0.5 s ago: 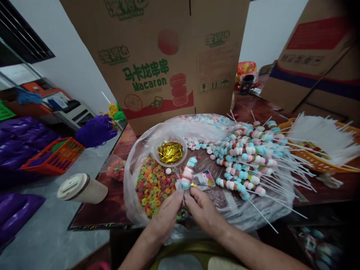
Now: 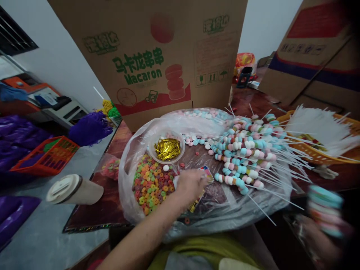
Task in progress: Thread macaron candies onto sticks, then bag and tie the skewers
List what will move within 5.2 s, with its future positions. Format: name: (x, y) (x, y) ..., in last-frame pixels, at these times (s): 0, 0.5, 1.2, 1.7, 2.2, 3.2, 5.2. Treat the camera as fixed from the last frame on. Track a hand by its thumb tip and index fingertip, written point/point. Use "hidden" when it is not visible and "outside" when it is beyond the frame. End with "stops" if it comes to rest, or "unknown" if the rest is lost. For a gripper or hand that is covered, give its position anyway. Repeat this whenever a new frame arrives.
pastel macaron candy skewer: hidden hidden hidden hidden hidden (225, 209) (218, 197)
clear printed candy bag: hidden hidden (213, 200) (214, 199) (197, 190) (217, 212) (210, 195)

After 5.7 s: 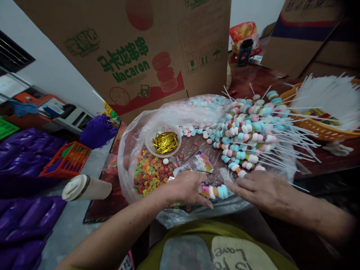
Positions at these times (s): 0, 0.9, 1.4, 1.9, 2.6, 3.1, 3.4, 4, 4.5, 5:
pastel macaron candy skewer: (215, 192) (215, 185) (219, 190) (215, 187) (211, 181) (215, 184) (212, 188) (212, 187) (211, 193) (209, 193)
clear printed candy bag: (209, 191) (208, 183) (211, 189) (209, 185) (209, 181) (206, 186) (209, 189) (206, 188) (205, 197) (201, 194)
left hand: (215, 209)/(206, 192) (202, 187)/(195, 182) (216, 212)/(209, 198) (216, 201)/(205, 184) (211, 195)/(206, 175) (214, 217)/(204, 195) (219, 218)/(220, 188) (204, 205)/(199, 192) (207, 233)/(204, 215) (201, 225)/(200, 202)
right hand: (243, 188)/(225, 186) (237, 195)/(231, 202) (256, 191)/(235, 184) unknown

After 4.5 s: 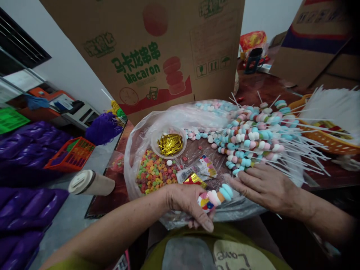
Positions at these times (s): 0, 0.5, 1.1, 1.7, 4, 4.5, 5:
pastel macaron candy skewer: (217, 197) (213, 197) (211, 202) (212, 195) (220, 194) (222, 196) (222, 192)
clear printed candy bag: (210, 201) (205, 198) (207, 201) (205, 195) (214, 193) stops
left hand: (212, 236)/(208, 219) (205, 228)/(204, 206) (208, 222)/(214, 204) (197, 205)/(195, 198) (218, 203)/(211, 196) (214, 206)/(210, 193) (219, 217)/(222, 179)
right hand: (244, 186)/(227, 181) (240, 193)/(231, 195) (238, 204)/(222, 199) (243, 201)/(230, 200) (246, 199)/(243, 206) unknown

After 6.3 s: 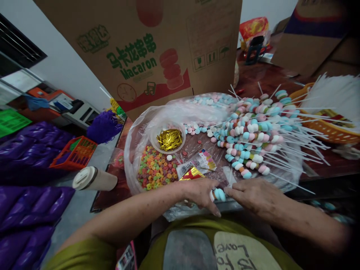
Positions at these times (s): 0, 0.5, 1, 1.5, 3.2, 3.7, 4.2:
pastel macaron candy skewer: (217, 195) (215, 189) (215, 190) (217, 185) (213, 177) (215, 182) (215, 173)
clear printed candy bag: (214, 195) (208, 188) (208, 189) (211, 188) (205, 179) (208, 184) (210, 174)
left hand: (223, 221)/(223, 198) (207, 206)/(202, 196) (217, 208)/(207, 196) (223, 210)/(216, 199) (201, 187)/(203, 181) (218, 203)/(217, 198) (205, 179)/(206, 171)
right hand: (241, 195)/(229, 196) (246, 192)/(237, 195) (245, 194)/(231, 195) (238, 179)/(226, 172) unknown

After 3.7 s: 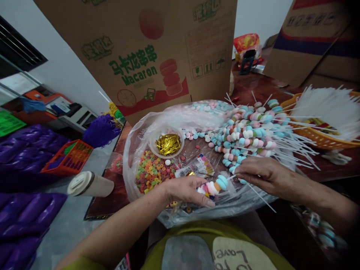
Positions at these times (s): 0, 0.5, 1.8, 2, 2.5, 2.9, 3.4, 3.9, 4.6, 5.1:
pastel macaron candy skewer: (214, 187) (213, 178) (214, 195) (213, 194) (211, 192) (212, 196) (215, 192) (214, 191) (214, 189) (214, 182)
clear printed candy bag: (207, 189) (209, 179) (207, 198) (207, 195) (207, 192) (207, 197) (211, 192) (213, 191) (213, 189) (213, 183)
left hand: (217, 208)/(215, 202) (204, 184)/(205, 176) (209, 219)/(210, 204) (219, 217)/(211, 203) (213, 204)/(208, 196) (214, 223)/(216, 198) (215, 207)/(213, 199) (225, 210)/(216, 197) (216, 198)/(212, 188) (208, 192)/(208, 186)

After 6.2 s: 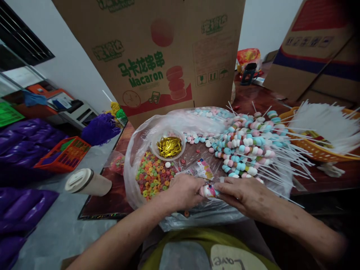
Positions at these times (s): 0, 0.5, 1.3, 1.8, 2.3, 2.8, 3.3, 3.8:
pastel macaron candy skewer: (209, 191) (209, 185) (211, 188) (211, 198) (209, 191) (214, 199) (217, 199) (216, 194)
clear printed candy bag: (209, 191) (209, 185) (211, 188) (210, 198) (208, 191) (214, 199) (218, 199) (216, 194)
left hand: (204, 197)/(201, 192) (208, 193)/(203, 188) (208, 193)/(203, 190) (215, 213)/(206, 202) (217, 206)/(208, 201) (231, 219)/(225, 202) (220, 214)/(218, 207) (219, 210)/(221, 198)
right hand: (222, 194)/(216, 192) (217, 188)/(218, 188) (217, 193)/(211, 188) (218, 193)/(218, 199) (238, 172)/(229, 167) (226, 180)/(219, 182) (238, 181)/(235, 184) (228, 191)/(229, 197)

